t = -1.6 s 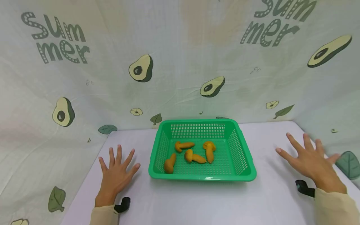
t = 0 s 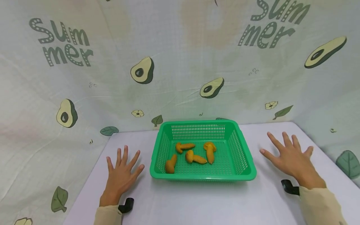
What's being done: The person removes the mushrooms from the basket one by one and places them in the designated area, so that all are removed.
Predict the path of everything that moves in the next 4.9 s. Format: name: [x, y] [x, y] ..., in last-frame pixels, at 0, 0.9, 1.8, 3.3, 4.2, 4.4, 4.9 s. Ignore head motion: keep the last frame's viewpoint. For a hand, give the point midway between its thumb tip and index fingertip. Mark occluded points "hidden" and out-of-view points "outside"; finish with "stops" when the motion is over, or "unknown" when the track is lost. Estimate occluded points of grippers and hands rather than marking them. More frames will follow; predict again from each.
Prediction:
left hand: [140, 161] [143, 160] [147, 158] [152, 157] stops
right hand: [270, 142] [265, 145] [262, 139] [222, 125] [210, 133] [210, 138] [211, 146]

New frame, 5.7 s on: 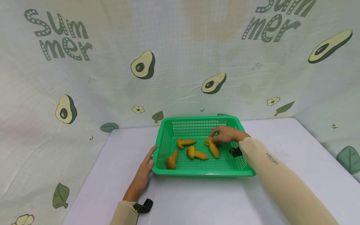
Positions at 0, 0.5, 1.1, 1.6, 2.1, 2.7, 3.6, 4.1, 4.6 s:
yellow mushroom: [213, 147] [212, 144] [211, 139] [211, 138] [212, 132] [223, 123] [240, 129] [248, 131] [256, 133]
right hand: [212, 141] [210, 137] [209, 132] [209, 132] [210, 125] [222, 116] [240, 121] [250, 123] [259, 125]

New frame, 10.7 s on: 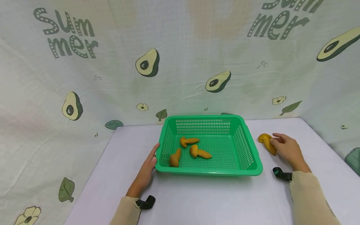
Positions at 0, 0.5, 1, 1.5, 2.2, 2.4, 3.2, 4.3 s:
right hand: [277, 137] [276, 138] [278, 138] [284, 137] [283, 131] [279, 131] [270, 129] [261, 127]

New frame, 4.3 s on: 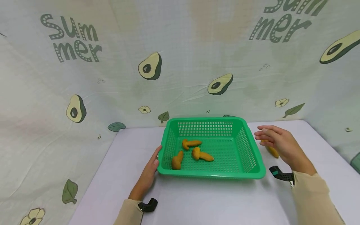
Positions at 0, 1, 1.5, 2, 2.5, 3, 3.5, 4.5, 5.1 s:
yellow mushroom: [202, 156] [202, 156] [202, 156] [202, 156] [202, 156] [202, 156] [202, 156] [202, 156] [201, 144]
right hand: [263, 129] [244, 122] [226, 121] [218, 123] [208, 131] [201, 141] [200, 149] [197, 155] [198, 142]

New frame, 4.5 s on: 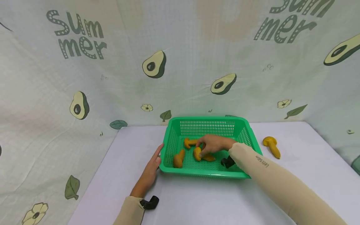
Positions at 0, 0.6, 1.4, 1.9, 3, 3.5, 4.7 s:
yellow mushroom: [204, 156] [203, 143] [208, 134] [215, 129] [223, 124] [235, 123] [268, 134]
right hand: [199, 154] [200, 141] [205, 130] [212, 124] [222, 119] [237, 116] [273, 129]

